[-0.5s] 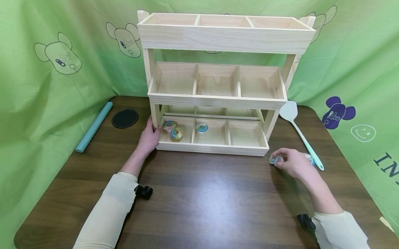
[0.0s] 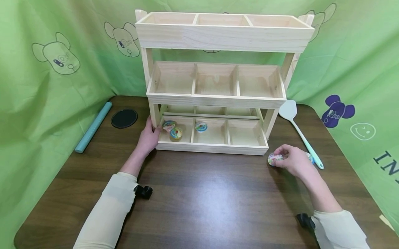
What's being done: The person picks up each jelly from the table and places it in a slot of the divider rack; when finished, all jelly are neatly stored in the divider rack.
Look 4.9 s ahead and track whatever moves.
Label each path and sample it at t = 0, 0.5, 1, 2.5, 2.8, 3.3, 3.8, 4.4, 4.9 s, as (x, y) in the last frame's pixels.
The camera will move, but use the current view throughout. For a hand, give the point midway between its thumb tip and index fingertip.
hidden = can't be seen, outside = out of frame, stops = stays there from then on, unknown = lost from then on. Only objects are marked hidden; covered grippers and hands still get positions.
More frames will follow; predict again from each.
jelly cup with colorful lid: (275, 160) (276, 158) (279, 158) (258, 138) (248, 136) (233, 133) (223, 132) (214, 134) (211, 135)
right hand: (277, 161) (278, 157) (281, 159) (259, 138) (250, 136) (234, 134) (224, 133) (215, 136) (212, 136)

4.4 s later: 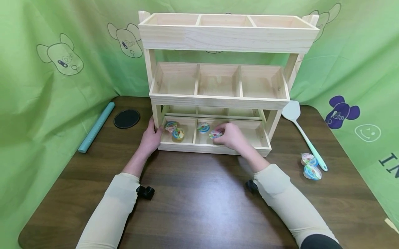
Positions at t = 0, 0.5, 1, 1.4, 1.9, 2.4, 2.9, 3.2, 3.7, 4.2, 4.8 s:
jelly cup with colorful lid: (309, 160) (309, 160) (309, 160) (309, 160) (309, 160) (309, 160) (309, 160) (309, 160) (308, 159) (309, 159) (307, 152)
right hand: (218, 137) (214, 136) (218, 133) (233, 132) (258, 136) (281, 141) (296, 143) (308, 146) (311, 152) (312, 157) (308, 151)

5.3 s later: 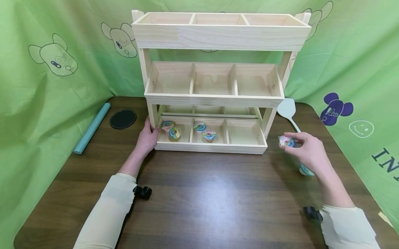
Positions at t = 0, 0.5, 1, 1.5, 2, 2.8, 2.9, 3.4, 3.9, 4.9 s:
jelly cup with colorful lid: (287, 142) (269, 140) (258, 136) (249, 132) (242, 131) (236, 129) stops
right hand: (287, 141) (269, 139) (258, 135) (249, 132) (241, 132) (235, 130) (234, 129) (235, 128) (246, 129) (283, 143)

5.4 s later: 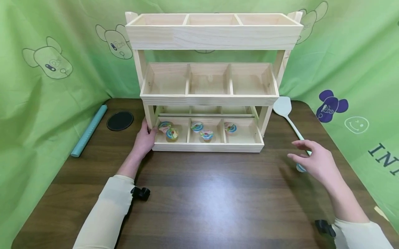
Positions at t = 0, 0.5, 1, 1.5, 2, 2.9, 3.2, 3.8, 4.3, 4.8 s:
jelly cup with colorful lid: (302, 167) (303, 165) (301, 163) (292, 164) (290, 163) (272, 143) (263, 140) (250, 133) (242, 133) (240, 134)
right hand: (295, 149) (302, 158) (306, 164) (299, 165) (293, 162) (276, 142) (267, 141) (251, 135) (244, 135) (243, 135)

